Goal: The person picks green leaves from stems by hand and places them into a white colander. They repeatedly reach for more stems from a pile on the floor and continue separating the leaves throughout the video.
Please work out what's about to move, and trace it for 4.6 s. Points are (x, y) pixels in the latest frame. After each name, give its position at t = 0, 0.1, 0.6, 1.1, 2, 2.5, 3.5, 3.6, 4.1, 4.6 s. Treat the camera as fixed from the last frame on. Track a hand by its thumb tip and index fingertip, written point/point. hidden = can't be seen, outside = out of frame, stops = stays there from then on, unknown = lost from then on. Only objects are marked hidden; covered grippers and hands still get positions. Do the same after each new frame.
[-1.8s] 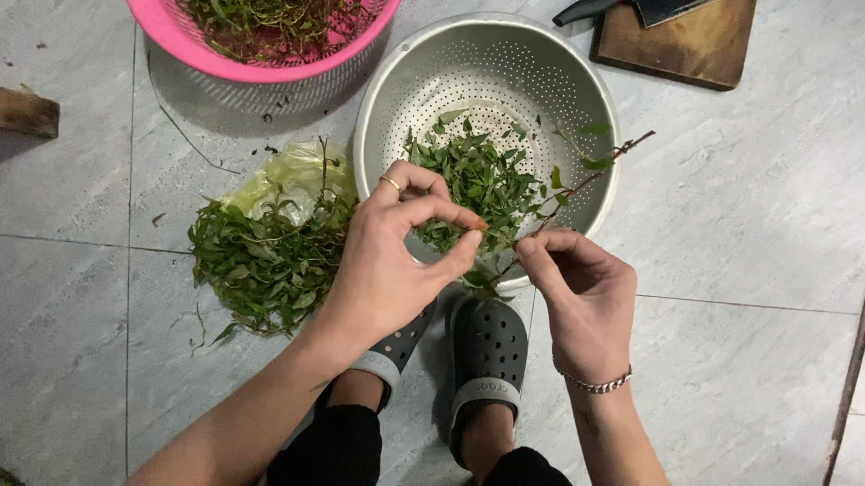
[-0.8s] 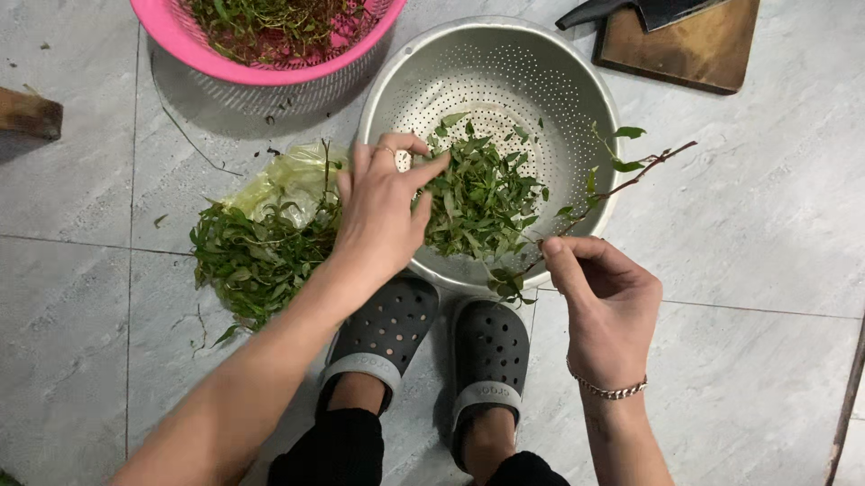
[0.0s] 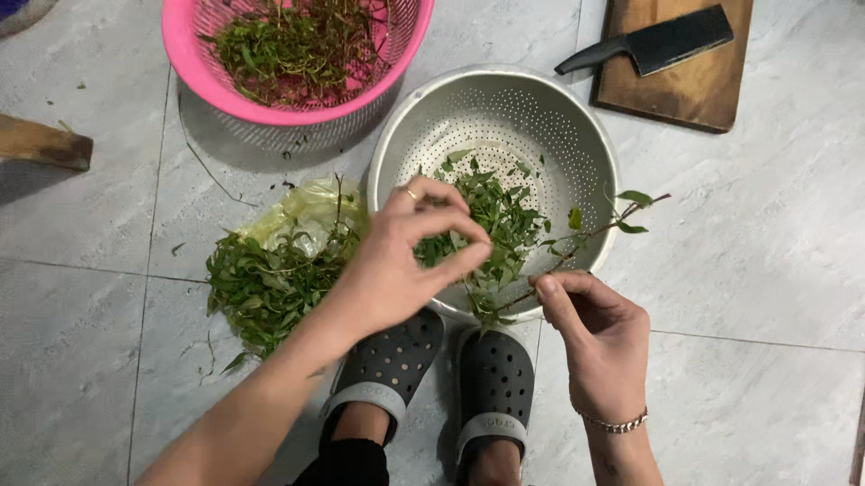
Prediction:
long reddish herb stem with leaves: (573, 248) (571, 252) (563, 249) (566, 257) (571, 261) (580, 256) (557, 269) (565, 270) (578, 275) (585, 276)
left hand: (484, 259)/(478, 251) (457, 222)/(451, 210) (321, 95)/(301, 27) (486, 298)/(490, 284) (490, 303)/(489, 293) (474, 235)/(472, 230) (504, 295)/(503, 275) (502, 292)/(501, 272) (499, 289)/(493, 266) (511, 287)/(504, 274)
right hand: (542, 285)/(538, 285) (543, 289)/(536, 288) (533, 305)/(530, 298) (544, 297)/(536, 298) (543, 293)/(540, 293) (564, 275)/(555, 278) (523, 293)/(529, 289) (524, 292)/(528, 294) (562, 286)/(554, 286) (562, 284)/(551, 288)

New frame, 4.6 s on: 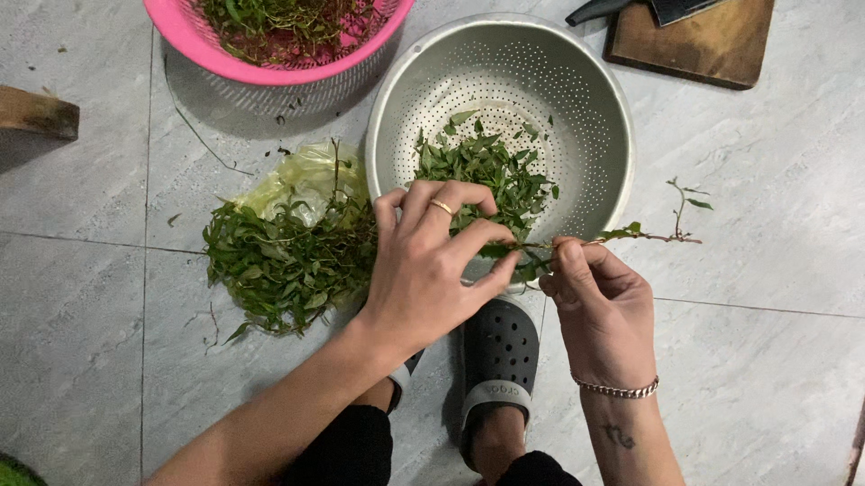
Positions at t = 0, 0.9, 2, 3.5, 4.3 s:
long reddish herb stem with leaves: (595, 240) (589, 247) (580, 263) (612, 240) (610, 235)
left hand: (515, 252)/(508, 238) (495, 232)/(479, 224) (533, 285)/(539, 275) (510, 260)/(512, 252) (528, 259)/(528, 234)
right hand: (569, 250)/(557, 254) (567, 252)/(558, 257) (601, 255)/(585, 243) (595, 245)/(584, 252) (617, 236)/(597, 229)

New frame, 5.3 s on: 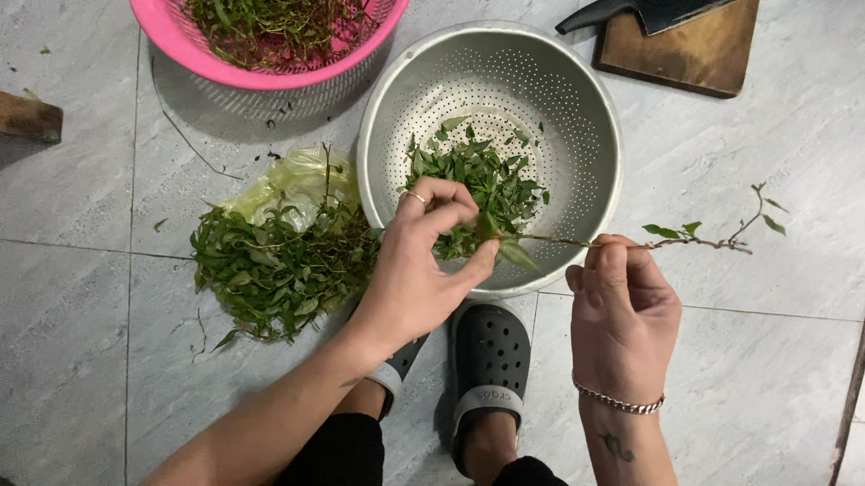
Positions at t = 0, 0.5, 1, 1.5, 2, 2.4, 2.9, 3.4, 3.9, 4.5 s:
long reddish herb stem with leaves: (622, 246) (624, 245) (628, 244) (688, 249) (698, 218) hidden hidden hidden hidden hidden
left hand: (498, 249)/(483, 235) (501, 255)/(484, 246) (484, 250)/(478, 230) (462, 222)/(473, 217) (453, 219)/(431, 214) (430, 237)/(432, 213) (427, 251)/(432, 243) (417, 251)/(424, 241) stops
right hand: (612, 252)/(597, 249) (604, 247)/(592, 254) (608, 248)/(596, 263) (602, 250)/(594, 252) (613, 237)/(620, 243) (434, 82)/(470, 114) (519, 189)/(525, 184) (509, 217)/(512, 212) stops

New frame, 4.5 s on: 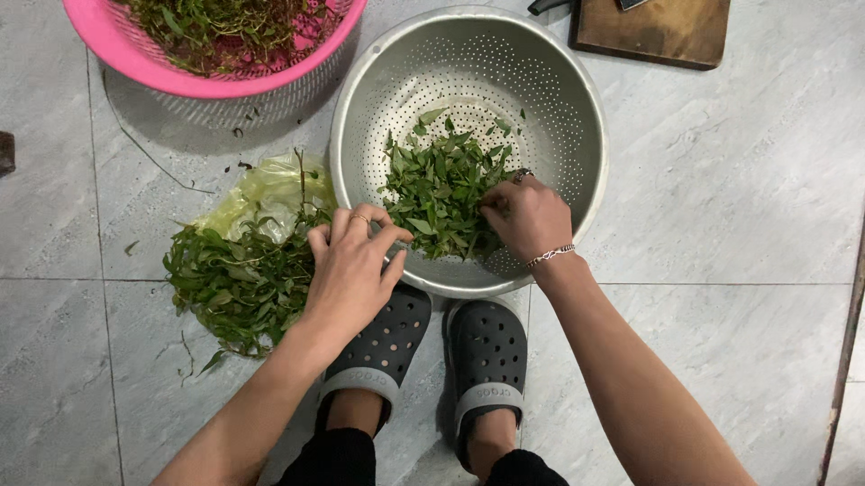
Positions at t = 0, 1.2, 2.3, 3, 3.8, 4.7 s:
thin brown herb sprig: (303, 197) (303, 197) (303, 197) (303, 197) (286, 216) (492, 264)
left hand: (401, 254)/(403, 246) (440, 232)/(444, 221) (265, 63)/(276, 54) (172, 51)/(146, 20) (252, 249)/(253, 247) (433, 324)/(423, 316)
right hand: (488, 213)/(489, 205) (469, 233)/(471, 228) (492, 252)/(482, 256) (479, 268)/(469, 272) (446, 291)/(437, 298) (516, 273)/(495, 278)

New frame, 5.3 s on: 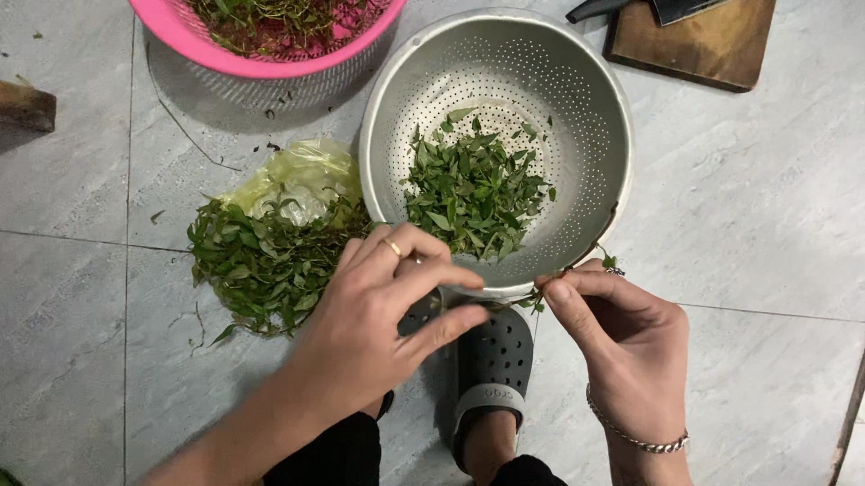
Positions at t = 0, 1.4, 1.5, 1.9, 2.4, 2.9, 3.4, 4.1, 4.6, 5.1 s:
thin brown herb sprig: (551, 279) (545, 280) (547, 280) (549, 270) (553, 272) (558, 257) (569, 254) (576, 250) stops
left hand: (484, 321)/(477, 282) (489, 262)/(492, 252) (493, 256)/(497, 238) (524, 291)/(518, 281) (504, 257)/(485, 240) (529, 288)/(526, 273) (519, 278)/(517, 265) (500, 252)/(494, 238) (493, 241)/(489, 227) (497, 248)/(487, 245)
right hand: (549, 290)/(545, 288) (550, 281)/(553, 279) (552, 277)/(551, 278) (547, 276)/(547, 275) (568, 255)/(567, 281) (584, 247)/(571, 258) (598, 243)/(582, 256) (608, 240)/(591, 261) (633, 237)/(622, 260) (617, 243)/(601, 255)

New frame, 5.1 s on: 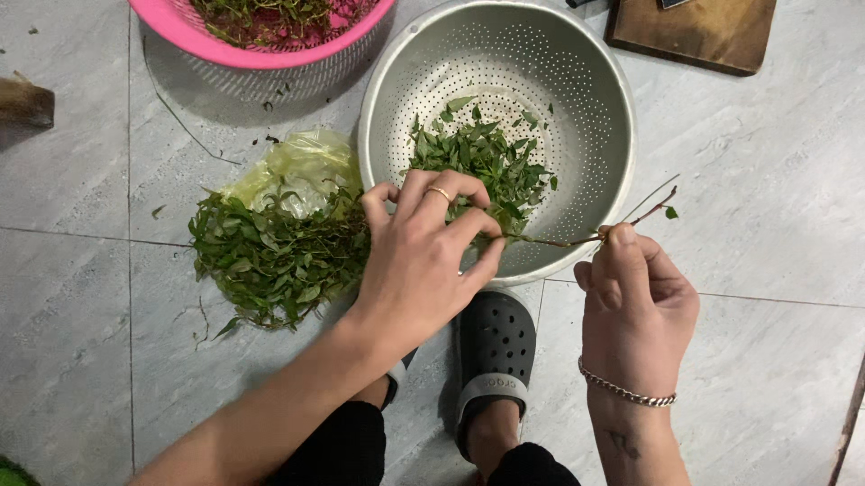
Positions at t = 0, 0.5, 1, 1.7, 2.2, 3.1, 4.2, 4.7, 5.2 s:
thin brown herb sprig: (584, 240) (600, 235) (587, 238) (598, 229) (596, 234) (621, 239) outside hidden hidden
pile of leafy herb stems: (276, 258) (276, 258) (276, 258) (276, 258) (276, 258) (276, 258) (276, 258) (276, 258) (251, 227)
left hand: (499, 238)/(488, 236) (470, 208)/(476, 198) (513, 250)/(502, 198) (479, 229)/(484, 218) (505, 253)/(514, 199) (495, 256)/(495, 247) (419, 236)/(426, 180) (322, 316)/(300, 231) (253, 243)/(245, 200)
right hand: (620, 232)/(603, 243) (652, 228)/(653, 245) (646, 228)/(638, 243) (674, 222)/(674, 240) (659, 223)/(648, 238) (668, 232)/(665, 263) outside (375, 233)/(382, 248) (368, 298)/(377, 295)

